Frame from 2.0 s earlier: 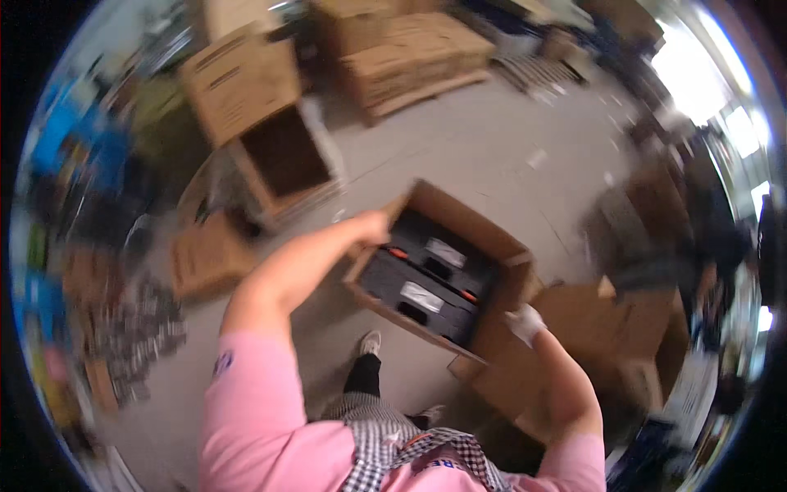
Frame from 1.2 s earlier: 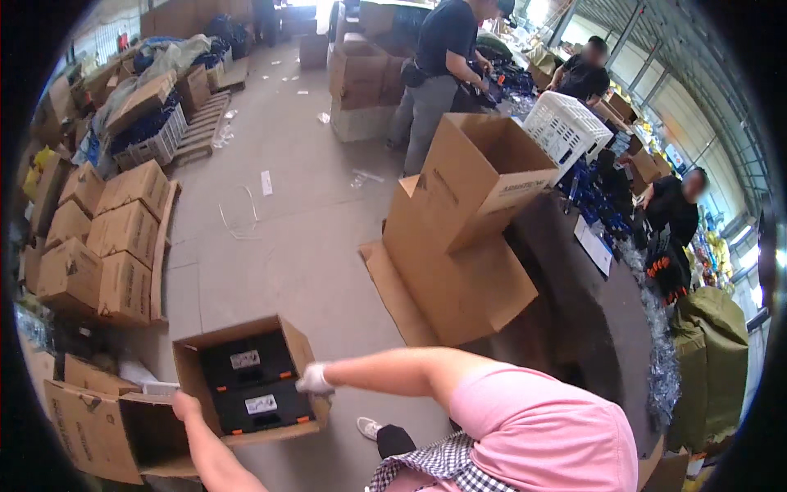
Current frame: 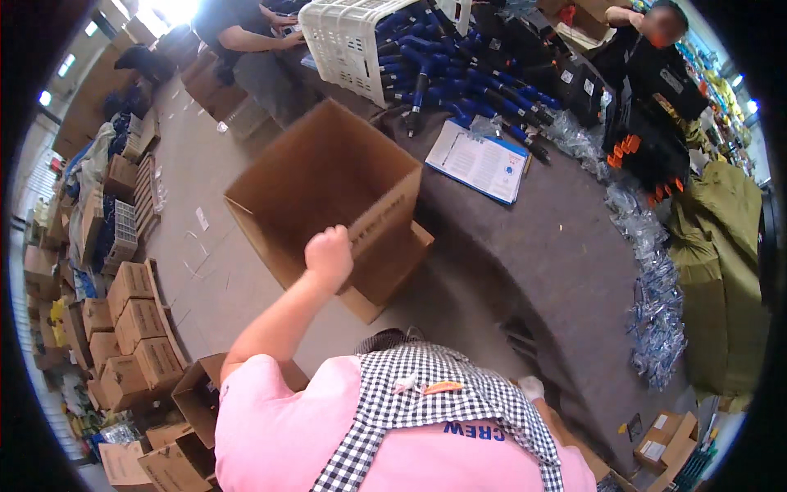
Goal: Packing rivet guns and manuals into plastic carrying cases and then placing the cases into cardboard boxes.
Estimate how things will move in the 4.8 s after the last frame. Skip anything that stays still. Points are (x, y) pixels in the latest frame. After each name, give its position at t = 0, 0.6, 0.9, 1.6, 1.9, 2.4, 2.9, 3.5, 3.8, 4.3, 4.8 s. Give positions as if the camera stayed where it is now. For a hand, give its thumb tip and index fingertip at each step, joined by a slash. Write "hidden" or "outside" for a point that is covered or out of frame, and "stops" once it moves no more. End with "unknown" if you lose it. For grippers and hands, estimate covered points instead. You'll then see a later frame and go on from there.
open cardboard box: (326, 197) (344, 204) (347, 196) stops
stack of open black cases: (649, 148) (649, 148) (649, 148) (649, 148) (649, 148) (633, 146) (646, 166) (596, 208) (544, 215) (556, 212) (572, 243)
black case with orange latches: hidden hidden hidden (660, 136) (660, 136) (640, 134) (651, 156) (603, 206) (548, 214) (556, 210) (572, 241)
left hand: (342, 244)/(334, 242) (372, 259)/(362, 254) (464, 175)/(457, 160) (648, 134)/(640, 112) (593, 84)/(588, 96) (607, 75)/(608, 88) (617, 100)/(618, 117) (569, 161)/(573, 181) (544, 266)/(539, 257) (485, 186)/(484, 201) (538, 180)/(540, 213)
right hand: (518, 379)/(518, 383) (547, 286)/(546, 287) (541, 278)/(546, 276) (539, 276)/(543, 277) (610, 202)/(608, 203) (623, 168)/(619, 168) (632, 185)/(628, 177) (633, 266)/(625, 260) (614, 235)/(606, 232) (640, 228)/(634, 225) (611, 291)/(602, 284)

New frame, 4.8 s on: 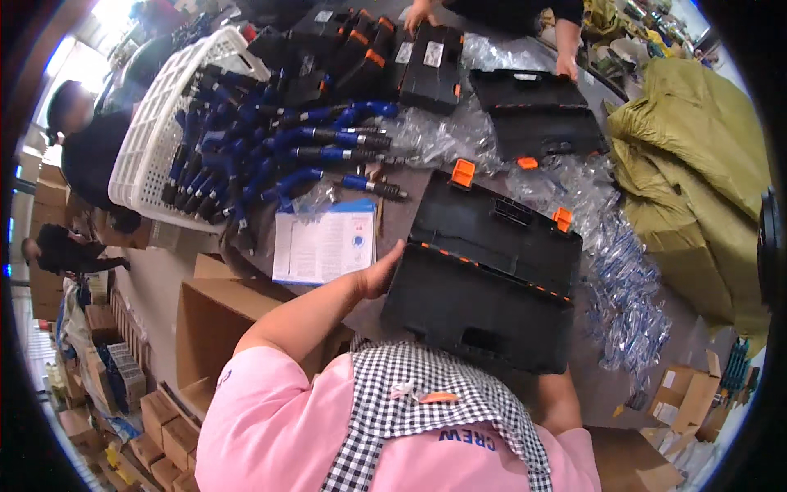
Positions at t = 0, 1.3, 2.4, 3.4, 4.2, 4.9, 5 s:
stack of open black cases: (486, 273) (479, 293) stops
black case with orange latches: (486, 271) (480, 286) stops
blue and black rivet gun: hidden (509, 222) (452, 292) (475, 293) stops
bagged blue safety glasses: hidden hidden hidden (600, 287) (485, 323) (492, 327) (490, 328)
left hand: (402, 235)/(428, 260) (468, 270)/(472, 233) (430, 148)/(414, 139) (380, 306)/(382, 301) (358, 266)/(358, 237) (348, 285)/(351, 274) (348, 283)/(350, 273)
right hand: (558, 304)/(546, 296) (515, 249)/(514, 231) (498, 326)/(510, 288) (594, 299)/(598, 293) (505, 331)/(504, 326) (520, 332)/(520, 318) (519, 332)/(519, 319)

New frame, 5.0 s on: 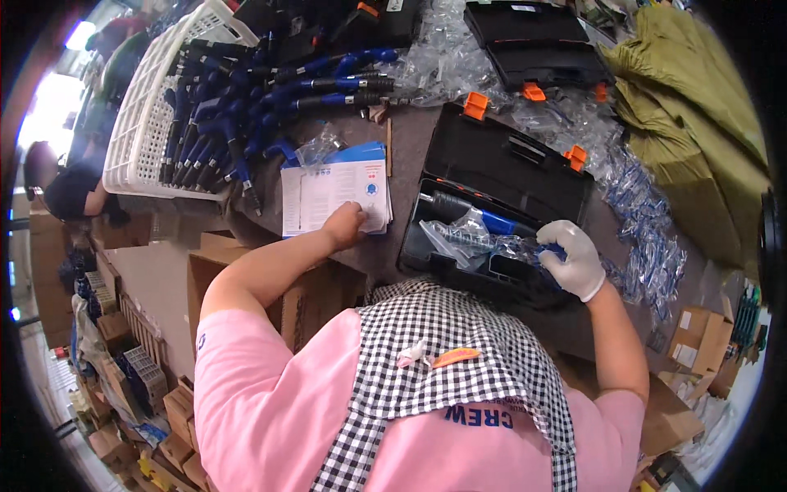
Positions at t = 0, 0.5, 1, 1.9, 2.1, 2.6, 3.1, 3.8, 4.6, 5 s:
black case with orange latches: (498, 203) (498, 203) (498, 203) (498, 203) (498, 203) (498, 203) (494, 217) (508, 250) (522, 235) (526, 210)
bagged blue safety glasses: (519, 251) (547, 254) (547, 254) (547, 254) (547, 254) (547, 254) (547, 254) hidden hidden hidden
white and blue manual sheet: (338, 197) (464, 153) (512, 115) (520, 189) (511, 209) (520, 204) (517, 201) hidden hidden hidden
left hand: (361, 233)/(362, 223) (468, 218)/(461, 205) (488, 225)/(520, 171) (473, 163)/(480, 116) (494, 190)/(518, 160) (495, 216)/(510, 194) (485, 114)/(467, 110) (421, 260)/(458, 225) (490, 233)/(518, 179) (456, 195)/(486, 163)
right hand: (547, 255)/(546, 241) (516, 209)/(520, 175) (556, 213)/(562, 195) (556, 214)/(554, 209) (555, 220)/(552, 215) (558, 228)/(565, 202) (529, 244)/(534, 243) (598, 337)/(609, 314) (573, 271)/(589, 242) (577, 254)/(595, 231)

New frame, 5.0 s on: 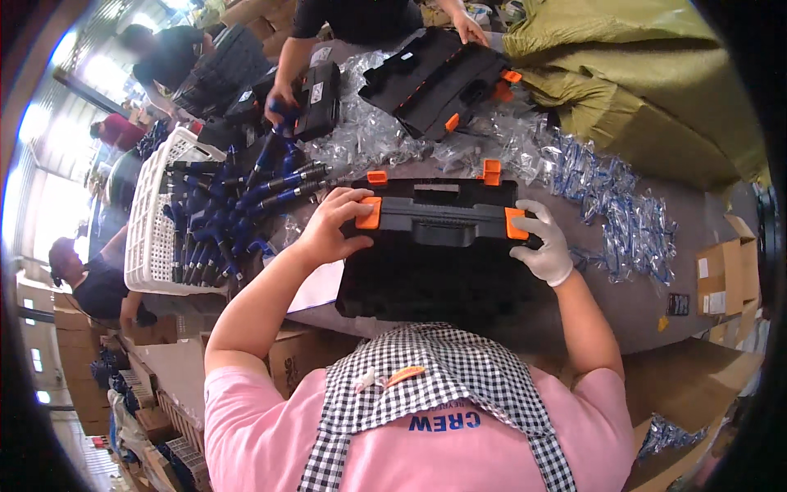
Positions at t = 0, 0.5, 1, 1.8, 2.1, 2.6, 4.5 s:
open cardboard box: (277, 363) (277, 363) (277, 363) (241, 390) (239, 385) (245, 374) (245, 374)
black case with orange latches: (437, 234) (446, 242) (254, 342) (297, 374) (297, 387) hidden hidden
black case with orange latches: (437, 191) (437, 191) (437, 191) (437, 191) (437, 191) (395, 259) (437, 249)
left hand: (366, 244)/(373, 210) (435, 230)/(442, 189) (252, 403)/(232, 376) (315, 354)/(313, 354) (319, 380)/(317, 379) (271, 293)/(269, 293) (433, 290)/(434, 280)
right hand: (513, 254)/(515, 224) (512, 260)/(521, 234) (459, 290)/(506, 217) (309, 379)/(311, 377) (292, 393)/(296, 389) (389, 311)/(379, 296) (485, 275)/(486, 243)

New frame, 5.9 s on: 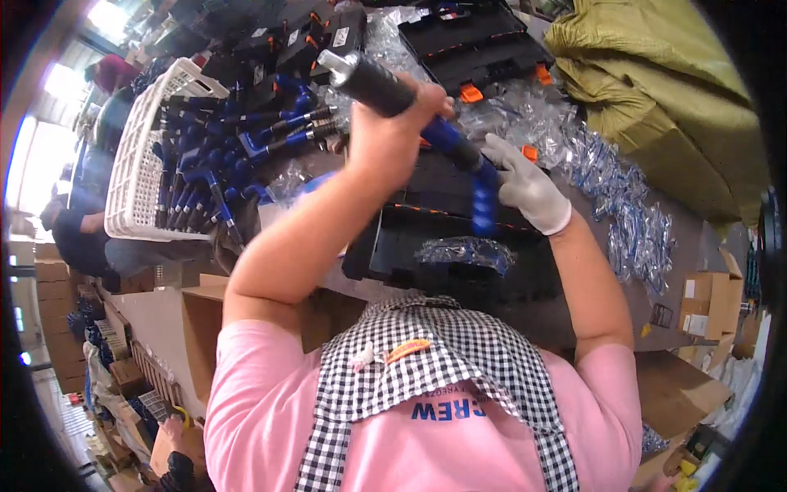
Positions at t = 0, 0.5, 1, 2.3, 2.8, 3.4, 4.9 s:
blue and black rivet gun: (430, 125) (439, 198) (464, 234) (447, 220) (444, 214) (450, 215) (450, 215)
clear bag of metal parts: (287, 184) (287, 184) (287, 184) (287, 184) (299, 185) (420, 238) (411, 237)
white and blue manual sheet: (289, 209) (289, 209) (289, 209) (289, 209) (289, 209) (289, 209) (313, 193)
left hand: (430, 94)/(421, 100) (386, 151)/(403, 159) (391, 238)/(379, 210) (375, 225)/(361, 215) (300, 198)/(291, 193) (403, 253)/(397, 244) (329, 215)/(323, 218)
right hand: (499, 191)/(490, 144) (511, 244)/(494, 211) (525, 254)/(518, 232) (503, 249)/(507, 215) (515, 246)/(499, 215) (492, 243)/(485, 240) (458, 244)/(455, 202)

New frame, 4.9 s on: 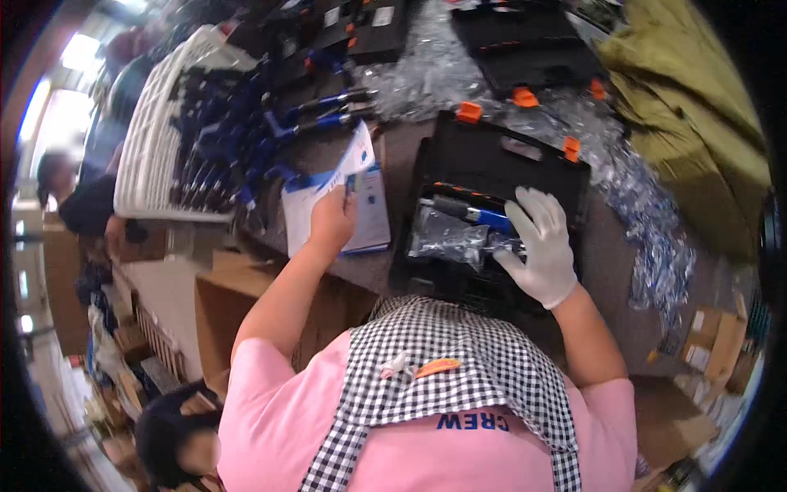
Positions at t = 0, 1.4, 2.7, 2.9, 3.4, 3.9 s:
black case with orange latches: (496, 209) (496, 209) (500, 236) (507, 242) (513, 248) (507, 241)
white and blue manual sheet: (338, 178) (510, 187) hidden hidden hidden hidden
left hand: (356, 206)/(350, 208) (488, 162)/(478, 135) (489, 277)/(494, 256) (496, 264)/(500, 245) (440, 240)/(468, 172) (428, 223)/(443, 185)
right hand: (499, 254)/(503, 211) (531, 224)/(527, 214) (551, 283)/(555, 247) (563, 285)/(570, 246) (573, 264)/(577, 231) (569, 252)/(577, 236)

